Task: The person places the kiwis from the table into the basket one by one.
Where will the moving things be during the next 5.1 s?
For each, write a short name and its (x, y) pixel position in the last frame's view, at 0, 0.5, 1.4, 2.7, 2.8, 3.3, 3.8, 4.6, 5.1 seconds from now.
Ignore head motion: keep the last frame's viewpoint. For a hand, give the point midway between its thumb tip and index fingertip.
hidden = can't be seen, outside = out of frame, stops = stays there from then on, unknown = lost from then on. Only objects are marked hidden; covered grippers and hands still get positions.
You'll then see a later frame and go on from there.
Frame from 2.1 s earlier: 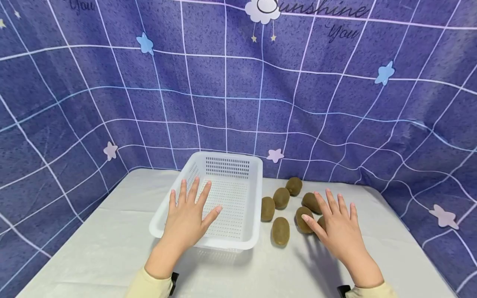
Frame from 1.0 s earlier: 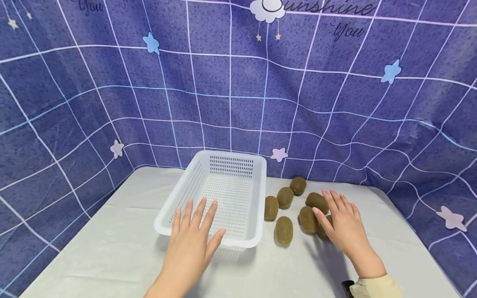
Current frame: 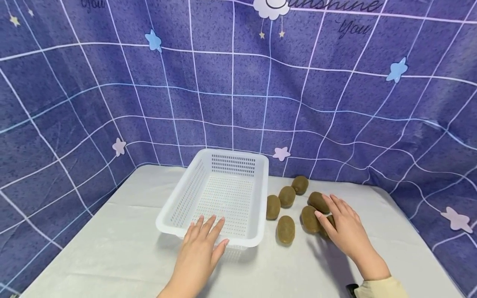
brown kiwi: (328, 227) (328, 227) (328, 227) (330, 227) (331, 227) (331, 227) (328, 217) (298, 187) (270, 179)
right hand: (315, 204) (313, 206) (317, 205) (322, 223) (323, 224) (323, 224) (320, 216) (289, 186) (262, 178)

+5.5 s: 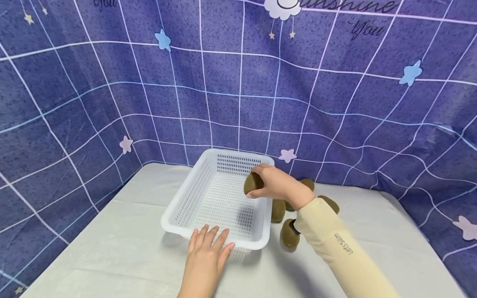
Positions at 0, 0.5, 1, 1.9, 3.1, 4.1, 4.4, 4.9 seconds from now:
brown kiwi: (253, 185) (239, 194) (238, 204) (221, 221) stops
right hand: (245, 184) (230, 194) (229, 204) (229, 195) (277, 189) (283, 232) (282, 233) (283, 228)

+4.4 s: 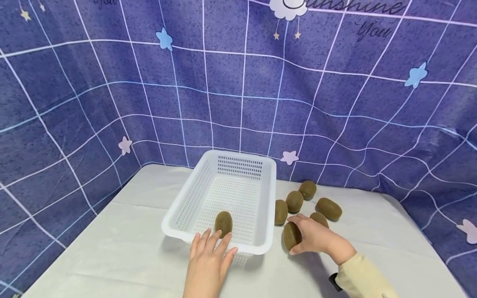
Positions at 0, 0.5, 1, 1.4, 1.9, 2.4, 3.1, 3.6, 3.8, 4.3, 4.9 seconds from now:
brown kiwi: (292, 237) (293, 233) (296, 213) (288, 190) (270, 174) (253, 178) (242, 190) (232, 187) (228, 188) (213, 208) (213, 208)
right hand: (285, 236) (286, 231) (290, 211) (281, 190) (264, 174) (245, 176) (235, 192) (224, 188) (219, 188) (216, 185) (215, 178)

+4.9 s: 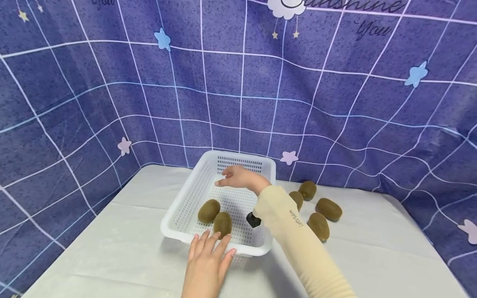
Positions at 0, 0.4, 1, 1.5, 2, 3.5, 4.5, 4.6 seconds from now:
brown kiwi: (318, 227) (318, 227) (318, 227) (318, 227) (318, 227) (319, 227) (314, 218) (312, 215)
right hand: (214, 179) (219, 174) (247, 165) (279, 172) (303, 190) (313, 224) (309, 217) (306, 214)

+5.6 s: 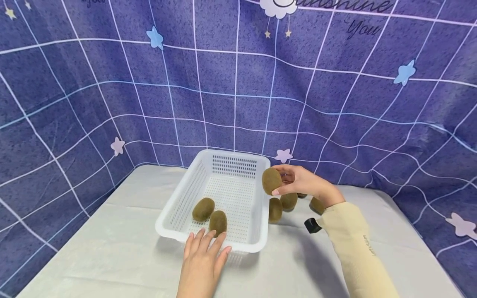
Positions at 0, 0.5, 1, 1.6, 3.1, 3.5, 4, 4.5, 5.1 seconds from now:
brown kiwi: (272, 182) (245, 171) (237, 178) (237, 194) stops
right hand: (266, 181) (240, 170) (230, 180) (233, 187) (251, 162) (268, 161) (275, 172) (272, 190) (268, 203)

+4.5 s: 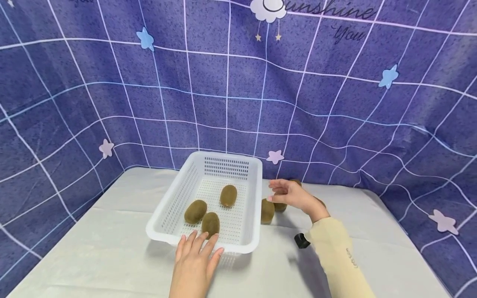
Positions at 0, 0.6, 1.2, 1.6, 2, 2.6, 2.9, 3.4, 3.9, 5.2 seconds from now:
brown kiwi: (267, 211) (267, 211) (268, 210) (267, 209) (267, 207) (271, 202) (273, 196) (273, 183) (263, 172) (236, 186)
right hand: (264, 191) (260, 204) (260, 207) (259, 209) (259, 208) (263, 201) (266, 195) (266, 183) (257, 171) (228, 187)

